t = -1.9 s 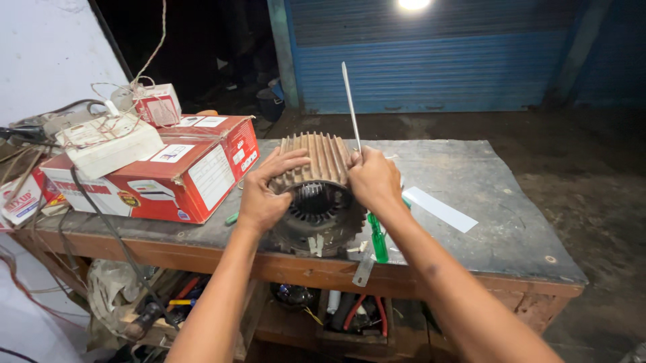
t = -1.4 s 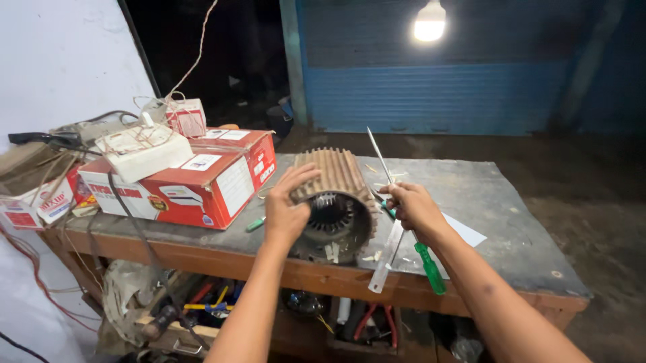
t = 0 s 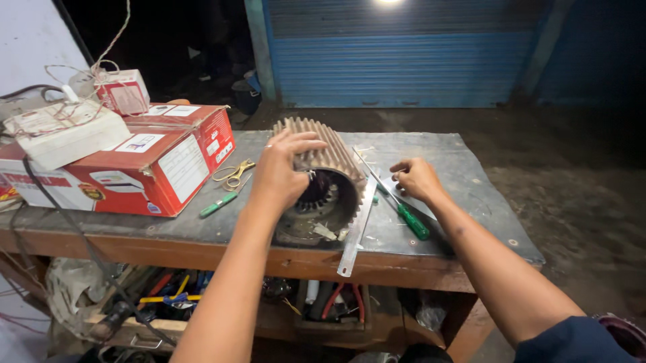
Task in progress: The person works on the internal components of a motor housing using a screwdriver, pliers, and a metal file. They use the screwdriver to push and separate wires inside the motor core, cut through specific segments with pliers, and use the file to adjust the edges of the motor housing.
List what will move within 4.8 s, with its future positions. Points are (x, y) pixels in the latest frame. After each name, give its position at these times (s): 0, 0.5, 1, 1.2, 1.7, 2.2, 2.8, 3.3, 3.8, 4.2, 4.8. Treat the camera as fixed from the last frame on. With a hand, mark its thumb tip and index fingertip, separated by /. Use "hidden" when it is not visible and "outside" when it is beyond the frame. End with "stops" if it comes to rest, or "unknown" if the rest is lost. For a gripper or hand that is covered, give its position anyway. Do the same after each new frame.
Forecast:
finned metal motor housing: (317, 184) (298, 182) (314, 181) (327, 176) (360, 176) (360, 178) (351, 175) stops
teal-handled long-nose pliers: hidden (354, 175) (347, 136) (359, 128) (455, 200) (395, 248) (372, 243) (372, 245) (382, 271) (394, 279) (384, 248)
left hand: (301, 171)/(324, 142) (268, 181)/(285, 146) (300, 172)/(317, 146) (330, 172)/(352, 146) (398, 162)/(407, 153) (400, 155)/(414, 154) (378, 156)/(395, 153) (381, 155)/(396, 150) (391, 161)/(395, 152) stops
right hand: (395, 175)/(391, 169) (364, 188)/(375, 180) (353, 145)/(362, 146) (370, 127)/(363, 131) (469, 231)/(437, 213) (404, 281)/(381, 270) (396, 276)/(374, 266) (403, 273)/(384, 265) (398, 286)/(387, 279) (412, 290)/(392, 285) (410, 271)/(394, 268)

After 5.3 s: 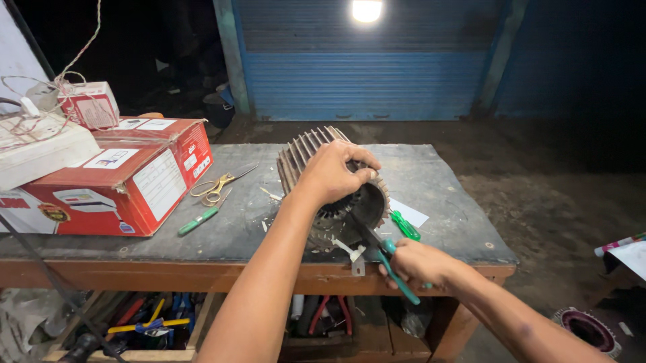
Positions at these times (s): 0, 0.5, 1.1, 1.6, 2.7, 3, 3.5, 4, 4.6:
teal-handled long-nose pliers: (387, 253) (383, 275) (381, 259) (380, 259) (402, 316) (387, 298) (382, 264) (375, 258) (376, 256)
right hand: (394, 267)/(388, 272) (387, 285)/(376, 285) (391, 279)/(376, 278) (390, 277)/(377, 278) (417, 338)/(397, 333) (404, 321)/(377, 318) (398, 288)/(373, 286) (396, 279)/(367, 277) (396, 277)/(375, 271)

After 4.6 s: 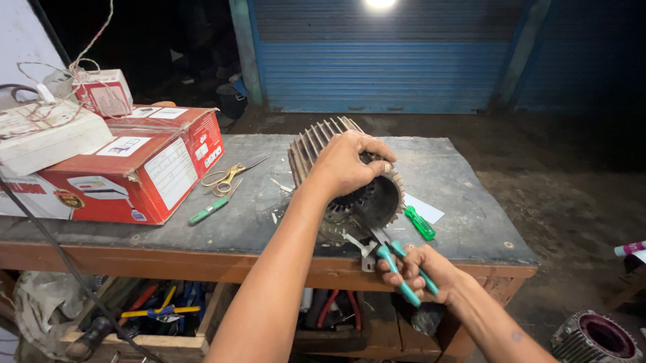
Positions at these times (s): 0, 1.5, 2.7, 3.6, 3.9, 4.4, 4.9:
teal-handled long-nose pliers: (391, 252) (392, 253) (382, 246) (363, 235) (380, 249) (458, 211) (422, 197)
right hand: (411, 274)/(389, 268) (408, 275)/(384, 270) (388, 260)/(375, 261) (379, 252)/(370, 250) (394, 254)/(376, 253) (450, 224)/(457, 234) (413, 198)/(425, 193)

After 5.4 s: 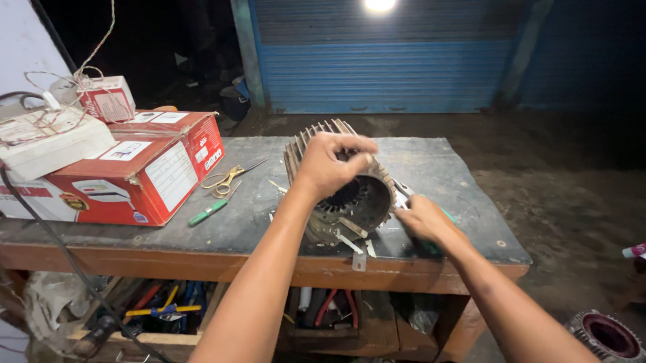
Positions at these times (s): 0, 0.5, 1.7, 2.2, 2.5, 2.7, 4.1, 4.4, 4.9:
long green-handled screwdriver: (422, 236) (433, 296) (420, 304) (419, 292) (414, 292) (414, 287) (425, 280) (427, 277) (422, 281)
left hand: (366, 155)/(373, 146) (364, 220)/(375, 224) (361, 217)/(368, 216) (362, 215)/(369, 215) (363, 214)/(369, 213) (363, 213)/(369, 213) (362, 219)/(360, 213) (361, 218)/(361, 214) (360, 214)/(361, 212)
right hand: (397, 213)/(409, 220) (444, 333)/(436, 308) (400, 270)/(380, 235) (400, 261)/(379, 230) (404, 262)/(377, 229) (402, 257)/(377, 229) (461, 236)/(458, 227) (536, 275)/(534, 249) (460, 295)/(458, 267)

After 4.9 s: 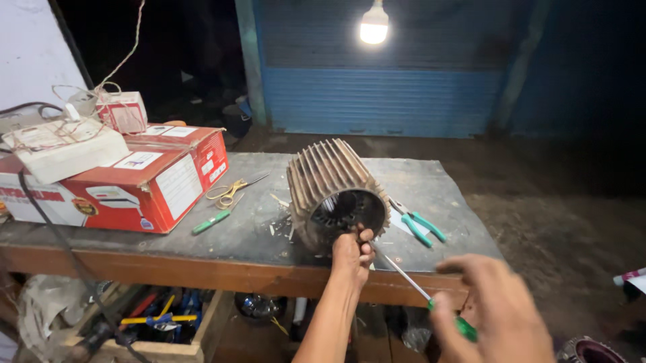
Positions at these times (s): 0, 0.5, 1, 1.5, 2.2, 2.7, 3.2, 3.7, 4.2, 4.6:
long green-handled screwdriver: (416, 287) (389, 266) (395, 278) (396, 290) (369, 268) (377, 282) (401, 313) (415, 306) (418, 296) (406, 258)
left hand: (359, 227)/(360, 225) (358, 225)/(357, 222) (353, 224)/(352, 220) (354, 225)/(363, 226) (319, 183)/(330, 167) (321, 175)/(329, 165) stops
right hand: (450, 298)/(448, 273) (408, 294)/(408, 288) (412, 284)/(412, 250) (401, 309)/(397, 278) (375, 288)/(373, 263) (392, 317)/(385, 281) (419, 348)/(414, 313) (429, 340)/(427, 305) (433, 332)/(427, 296) (409, 269)/(402, 245)

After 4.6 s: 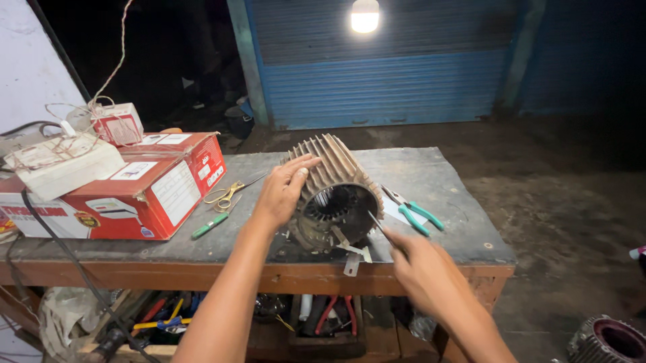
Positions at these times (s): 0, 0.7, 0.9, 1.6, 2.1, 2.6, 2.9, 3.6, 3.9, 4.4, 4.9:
long green-handled screwdriver: (396, 245) (460, 252) (430, 255) (395, 244) (406, 244) (405, 260) (397, 257) (399, 258) (387, 254) (380, 258) (364, 261)
left hand: (304, 171)/(316, 160) (329, 181)/(315, 159) (332, 179)/(317, 159) (334, 180)/(318, 160) (332, 181)/(317, 160) (331, 180)/(316, 161) (332, 179)/(316, 160) (310, 174)/(319, 158) (309, 174)/(318, 159) (309, 174)/(319, 157) (307, 170)/(317, 155)
right hand: (398, 256)/(393, 232) (430, 293)/(421, 289) (388, 231)/(390, 223) (369, 220)/(376, 212) (372, 218)/(378, 210) (380, 236)/(386, 227) (368, 231)/(373, 224) (367, 227)/(377, 222) (349, 212)/(358, 208) (341, 213)/(349, 210) (332, 220)/(340, 217)

